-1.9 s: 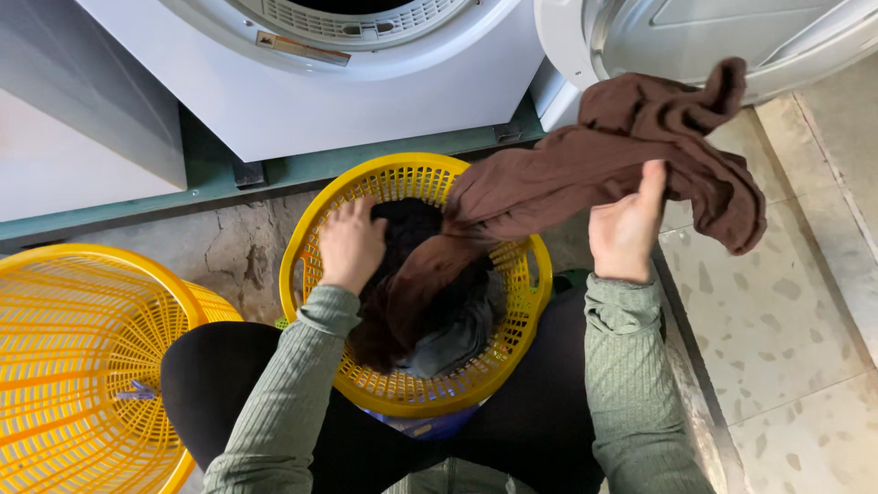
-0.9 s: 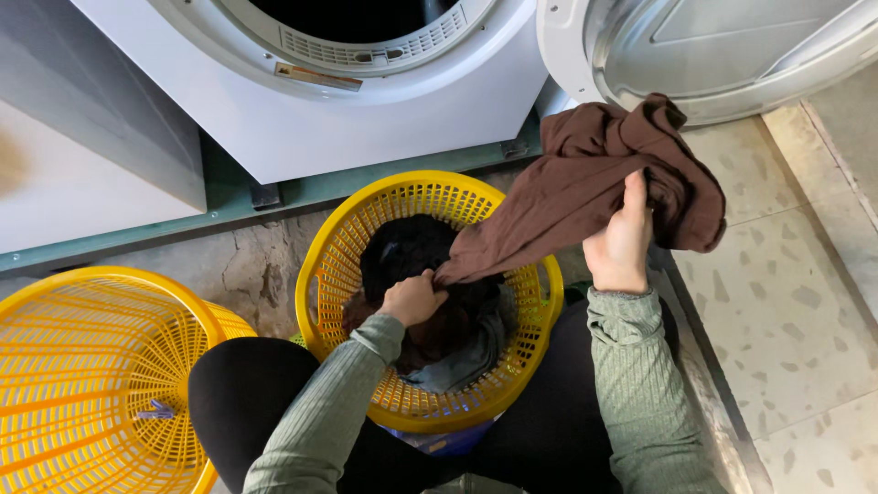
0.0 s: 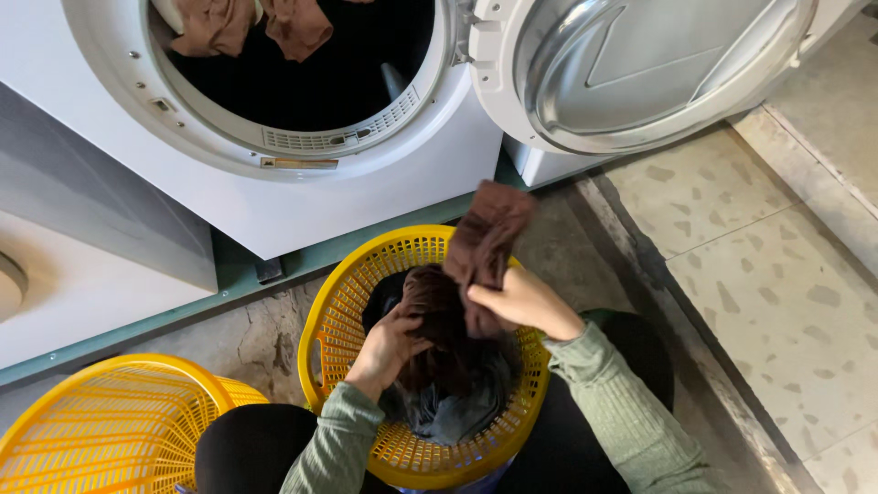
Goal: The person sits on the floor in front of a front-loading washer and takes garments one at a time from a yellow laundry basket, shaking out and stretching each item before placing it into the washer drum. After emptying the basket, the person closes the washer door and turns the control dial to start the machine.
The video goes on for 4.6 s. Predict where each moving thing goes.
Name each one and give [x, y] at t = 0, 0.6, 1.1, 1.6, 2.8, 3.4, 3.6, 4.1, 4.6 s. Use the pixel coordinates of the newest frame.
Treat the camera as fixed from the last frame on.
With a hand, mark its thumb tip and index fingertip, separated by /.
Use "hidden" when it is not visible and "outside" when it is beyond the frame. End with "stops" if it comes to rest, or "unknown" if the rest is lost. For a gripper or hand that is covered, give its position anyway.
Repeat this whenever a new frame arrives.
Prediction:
brown garment: [453, 295] [456, 369] [315, 12] hidden hidden hidden hidden hidden hidden
large black garment: [388, 302] [388, 302] [388, 302] [388, 302] [423, 324] [427, 327] [412, 335] [344, 302] [415, 270]
left hand: [417, 315]/[423, 294] [433, 331]/[424, 345] [385, 175]/[399, 178] [461, 374]/[449, 347] [422, 385]/[397, 365] [408, 311]/[397, 285] [403, 318]/[395, 303] [264, 284]/[263, 272] [314, 295]/[323, 279]
right hand: [473, 294]/[475, 284] [502, 268]/[495, 265] [512, 259]/[507, 247] [489, 299]/[483, 280] [482, 313]/[480, 283] [479, 325]/[471, 284] [468, 321]/[457, 291] [510, 259]/[499, 242] [586, 205]/[569, 202]

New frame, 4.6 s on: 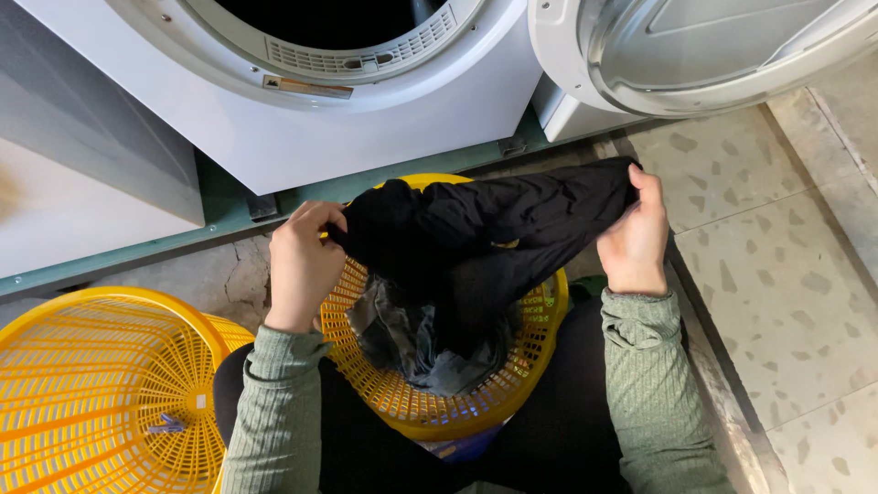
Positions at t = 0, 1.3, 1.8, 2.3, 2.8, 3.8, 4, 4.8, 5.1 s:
large black garment: [473, 233] [414, 273] [414, 260] [399, 292] [246, 289] [204, 295] [351, 210] [377, 255] [336, 299]
left hand: [325, 242]/[336, 225] [300, 215]/[299, 191] [281, 199]/[286, 187] [458, 271]/[424, 237] [307, 234]/[302, 211] [205, 221]/[198, 209] [234, 197]/[232, 187] [302, 212]/[290, 193] [395, 248]/[404, 222]
right hand: [637, 170]/[617, 164] [576, 193]/[579, 194] [586, 178]/[588, 176] [472, 246]/[466, 226] [442, 280]/[437, 269] [454, 253]/[434, 220] [563, 164]/[554, 130] [569, 231]/[592, 211] [457, 292]/[456, 220]

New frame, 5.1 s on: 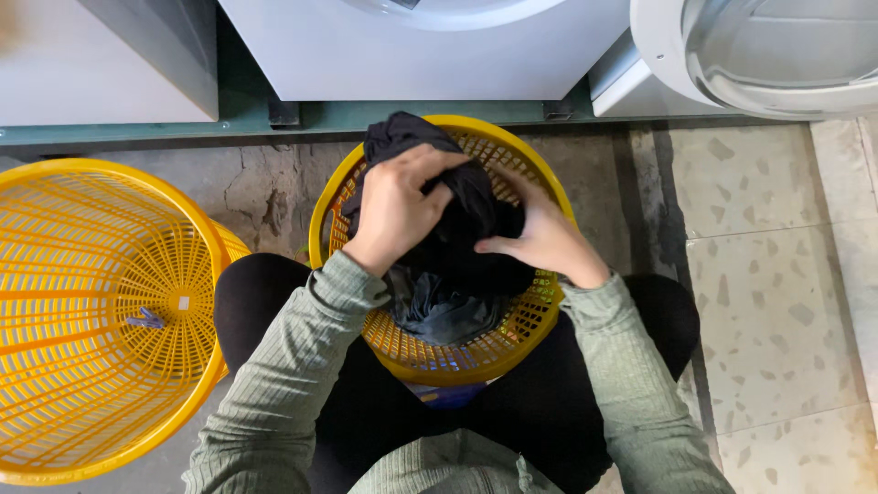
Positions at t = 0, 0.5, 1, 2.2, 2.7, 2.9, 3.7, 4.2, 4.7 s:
large black garment: [453, 206] [517, 197] [530, 215] [522, 204] [536, 204] [500, 223] [508, 179] [459, 189] [447, 247]
left hand: [442, 185]/[460, 158] [350, 140]/[327, 143] [389, 153]/[386, 147] [464, 383]/[465, 348] [481, 272]/[464, 170] [484, 236]/[471, 193] [418, 234]/[437, 159] [450, 238]/[451, 205] [426, 162]/[431, 149]
right hand: [486, 245]/[502, 172] [699, 159]/[702, 143] [737, 161]/[727, 143] [690, 155]/[693, 137] [697, 205]/[672, 222] [764, 220]/[737, 246] [567, 172]/[575, 149] [510, 240]/[546, 173] [666, 152]/[651, 163]

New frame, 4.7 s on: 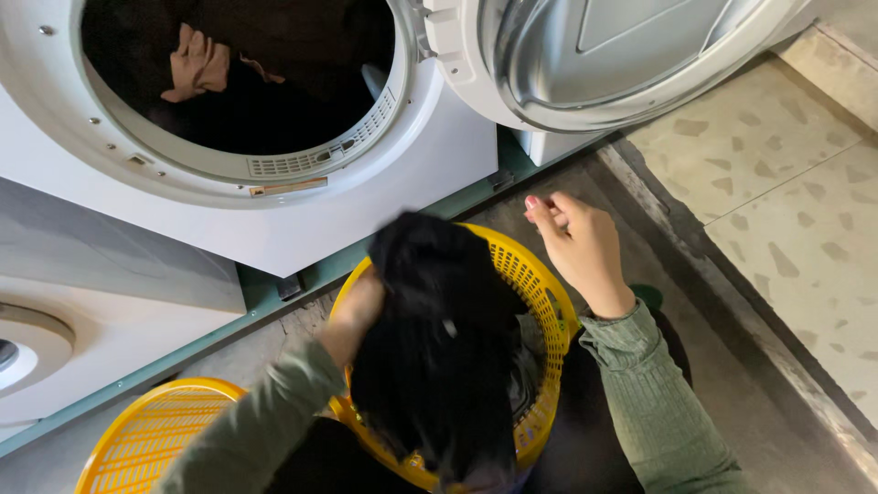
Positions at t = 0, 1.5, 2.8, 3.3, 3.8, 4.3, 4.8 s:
black drawstring shorts: [444, 373] [444, 373] [377, 312] [405, 326] [402, 322] [415, 316] [479, 297]
left hand: [385, 282]/[389, 269] [452, 299]/[445, 299] [362, 322]/[339, 255] [368, 298]/[340, 279] [375, 300]/[354, 283] [364, 303]/[349, 273] [414, 312]/[387, 287]
right hand: [533, 202]/[537, 211] [478, 255]/[490, 251] [424, 323]/[432, 291] [447, 286]/[452, 262] [450, 312]/[442, 254] [472, 278]/[461, 262] [515, 237]/[503, 220]

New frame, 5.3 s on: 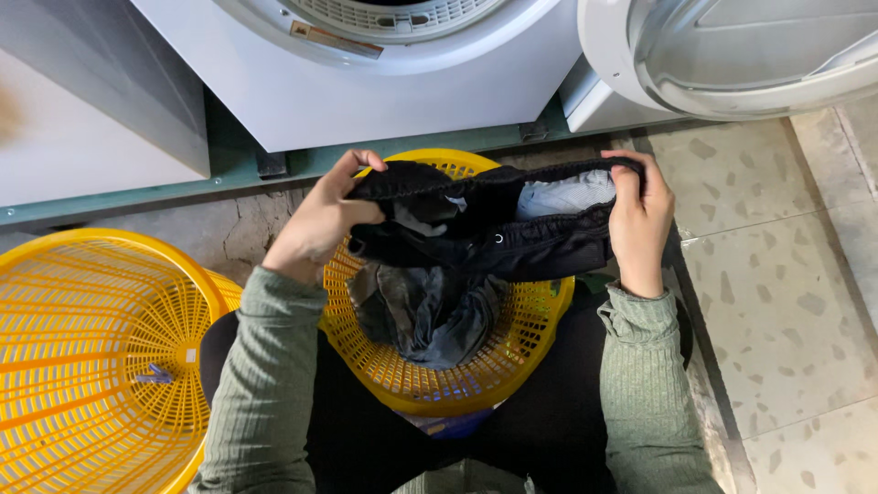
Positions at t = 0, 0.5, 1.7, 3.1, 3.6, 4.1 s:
black drawstring shorts: [487, 226] [459, 233] [463, 220] outside stops
left hand: [376, 214]/[380, 174] [337, 185]/[340, 163] [368, 176]/[365, 159] outside [450, 163]/[458, 159] [458, 341]/[475, 311]
right hand: [619, 168]/[606, 156] [553, 240]/[579, 162] [580, 163]/[566, 167] [579, 169]/[589, 152] [541, 196]/[548, 185] [521, 245]/[534, 223]

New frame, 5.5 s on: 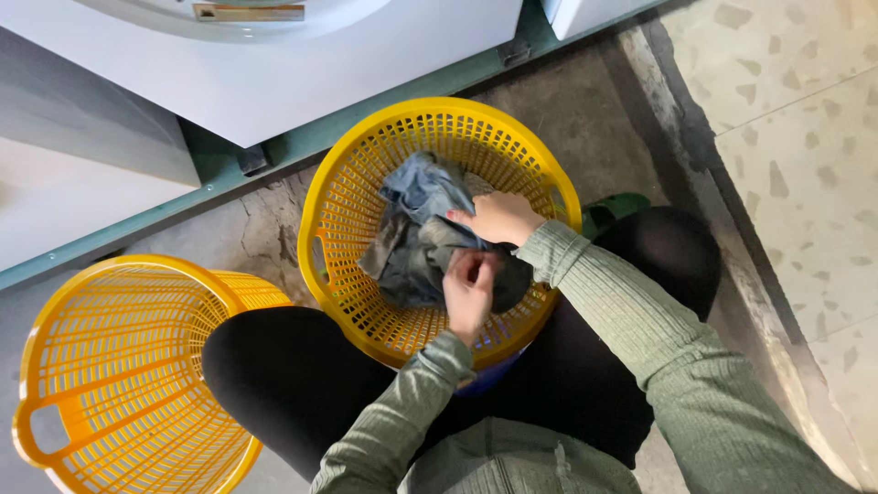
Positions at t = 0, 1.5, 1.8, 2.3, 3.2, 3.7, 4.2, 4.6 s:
blue jeans: [436, 240] [426, 218] [449, 217] [444, 256] [480, 211] [452, 191] [437, 187] [431, 188]
left hand: [492, 255]/[493, 257] [468, 243]/[450, 196] [473, 242]/[478, 210] [370, 223]/[354, 216] [371, 205]/[343, 166] [347, 228]/[263, 176] [353, 215]/[328, 185] [338, 204]/[317, 182]
right hand: [449, 217]/[482, 214] [461, 181]/[453, 174] [505, 178]/[507, 180] [505, 302]/[471, 295] [595, 230]/[580, 194] [580, 105]/[605, 73] [533, 117]/[546, 98] [572, 102]/[566, 89]

